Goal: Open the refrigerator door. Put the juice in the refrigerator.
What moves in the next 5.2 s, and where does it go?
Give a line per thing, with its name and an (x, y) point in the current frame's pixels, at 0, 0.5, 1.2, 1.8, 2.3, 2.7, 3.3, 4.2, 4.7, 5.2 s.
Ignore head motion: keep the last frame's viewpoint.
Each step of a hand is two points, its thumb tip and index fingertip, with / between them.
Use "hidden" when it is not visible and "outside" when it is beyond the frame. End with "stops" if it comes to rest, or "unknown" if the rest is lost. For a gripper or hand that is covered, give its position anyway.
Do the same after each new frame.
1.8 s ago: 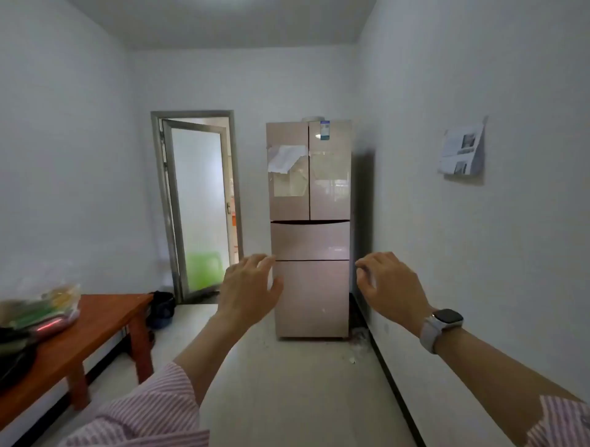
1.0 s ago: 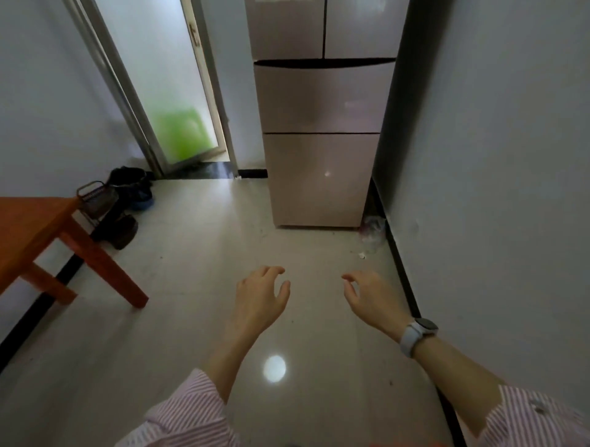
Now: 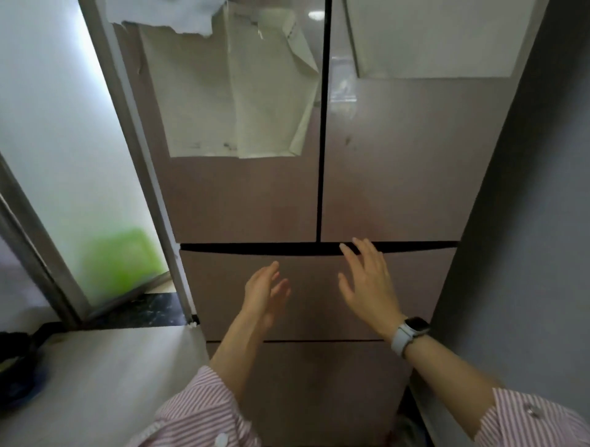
left upper refrigerator door: (235, 111) (230, 124) (226, 161) (106, 145) (114, 174) (114, 174) (114, 174) (114, 174) hidden hidden
right upper refrigerator door: (415, 111) (415, 111) (415, 111) (415, 111) (414, 100) (433, 110) (584, 113) hidden hidden hidden
left hand: (280, 264)/(276, 265) (292, 228)/(286, 235) (198, 294)/(212, 292) (134, 317)/(68, 296) (278, 254)/(264, 228) (349, 257)/(318, 217) (492, 334)/(539, 296) outside unknown
right hand: (341, 273)/(344, 244) (330, 250)/(332, 204) (280, 285)/(292, 251) (275, 289)/(265, 263) (336, 207)/(331, 195) (359, 237)/(354, 219) outside outside unknown

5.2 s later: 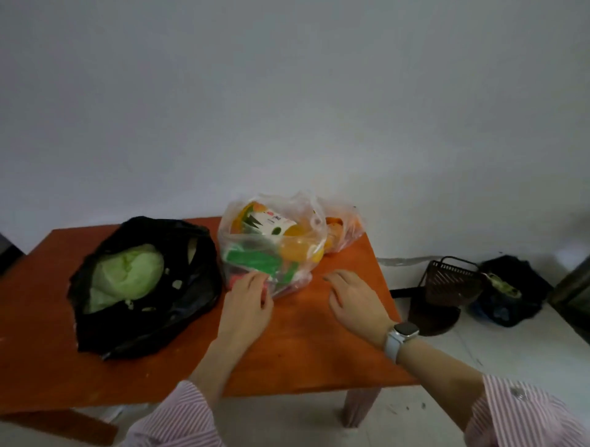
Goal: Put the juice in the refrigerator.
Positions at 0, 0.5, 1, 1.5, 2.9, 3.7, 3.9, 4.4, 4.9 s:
large orange juice bottle: (277, 231) (277, 231) (277, 231) (277, 231) (277, 231) (275, 227) (272, 227) (273, 226) (270, 220)
clear plastic bag of drinks: (269, 249) (271, 247) (274, 249) (274, 251) (254, 242) (260, 258) (249, 245) (250, 234) (250, 234)
left hand: (267, 292)/(265, 275) (294, 282)/(298, 261) (313, 277)/(317, 273) (302, 295)/(307, 288) (242, 207)/(242, 209) (237, 232)/(241, 233) (230, 219)/(232, 214) (281, 241)/(296, 214) (275, 246)/(295, 212)
right hand: (331, 289)/(324, 277) (322, 252)/(318, 245) (333, 261)/(331, 260) (333, 282)/(323, 272) (258, 199)/(260, 203) (258, 196)/(260, 216) (259, 200)/(264, 207) (282, 247)/(306, 220) (303, 232)/(309, 234)

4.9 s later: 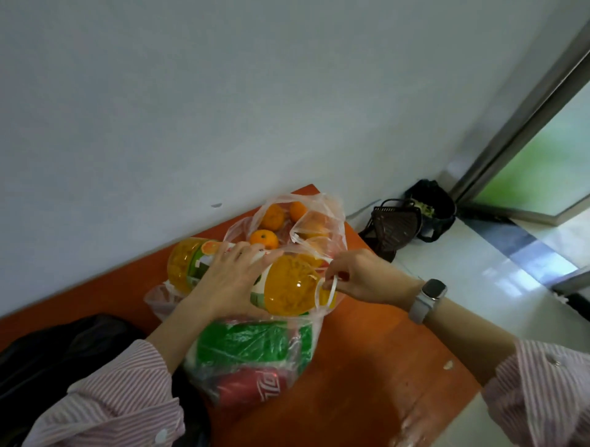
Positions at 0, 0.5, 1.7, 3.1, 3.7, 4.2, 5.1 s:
large orange juice bottle: (251, 277) (211, 260) (44, 116) hidden hidden hidden hidden
left hand: (276, 315)/(283, 246) (237, 293)/(194, 230) (152, 138)/(47, 87) unknown
right hand: (321, 283)/(325, 278) (229, 230)/(245, 231) (105, 101)/(105, 35) unknown

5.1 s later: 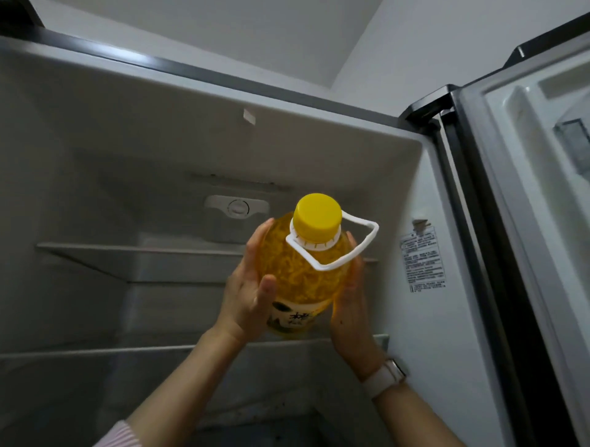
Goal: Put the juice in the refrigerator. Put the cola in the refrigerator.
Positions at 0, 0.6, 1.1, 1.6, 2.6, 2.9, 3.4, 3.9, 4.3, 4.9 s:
large orange juice bottle: (303, 269) (303, 305) (292, 305) (312, 307) hidden hidden hidden hidden hidden hidden
left hand: (271, 267)/(270, 216) (283, 321)/(278, 273) (255, 327)/(244, 304) (253, 335)/(243, 321) unknown
right hand: (337, 264)/(342, 224) (339, 316)/(331, 293) (301, 309)/(303, 275) (331, 311)/(347, 284) unknown

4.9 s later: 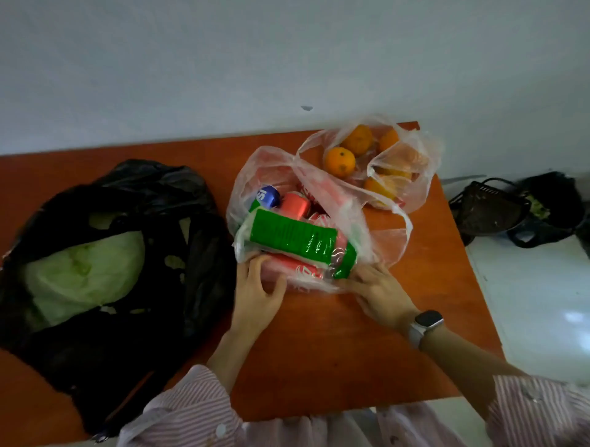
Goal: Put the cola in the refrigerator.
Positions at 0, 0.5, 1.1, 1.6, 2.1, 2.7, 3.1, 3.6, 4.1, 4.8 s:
clear plastic bag of drinks: (309, 226) (318, 233) (322, 234) (317, 247) (319, 242) (308, 245) stops
green and white packet: (295, 238) (295, 238) (317, 238) (315, 276) (314, 268) (272, 216) stops
red cola can: (295, 270) (295, 270) (295, 270) (295, 270) (295, 270) (295, 270) (318, 270) (313, 230) (458, 401) hidden
red cola can: (323, 224) (323, 224) (323, 224) (323, 224) (323, 224) (333, 234) (341, 230) (389, 232) outside hidden
left hand: (282, 277)/(268, 258) (289, 290)/(274, 263) (323, 237)/(312, 214) (313, 269)/(299, 256) (323, 290)/(306, 245) (318, 261)/(305, 238) (314, 288)/(303, 249) (326, 246)/(289, 223) (478, 408)/(433, 328) unknown
right hand: (353, 287)/(335, 281) (349, 310)/(333, 293) (356, 239)/(351, 215) (370, 237)/(353, 233) (369, 234)/(356, 223) (329, 254)/(337, 216) (331, 245)/(348, 216) (364, 248)/(381, 205) outside/(556, 413) unknown

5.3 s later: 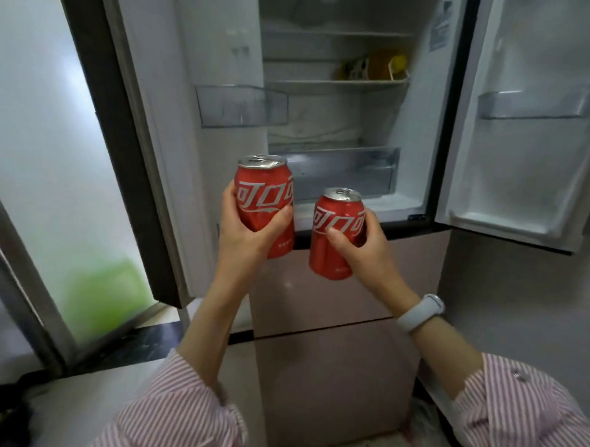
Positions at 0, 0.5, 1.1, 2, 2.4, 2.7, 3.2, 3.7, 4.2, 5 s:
red cola can: (265, 206) (251, 195) (240, 221) (224, 253) hidden hidden hidden hidden hidden hidden
red cola can: (337, 234) (275, 182) (259, 211) hidden hidden hidden hidden hidden hidden hidden
left hand: (294, 213)/(253, 179) (266, 203)/(236, 172) (237, 208)/(217, 194) outside unknown
right hand: (325, 234)/(342, 206) (263, 191)/(276, 154) (253, 209)/(243, 181) outside unknown

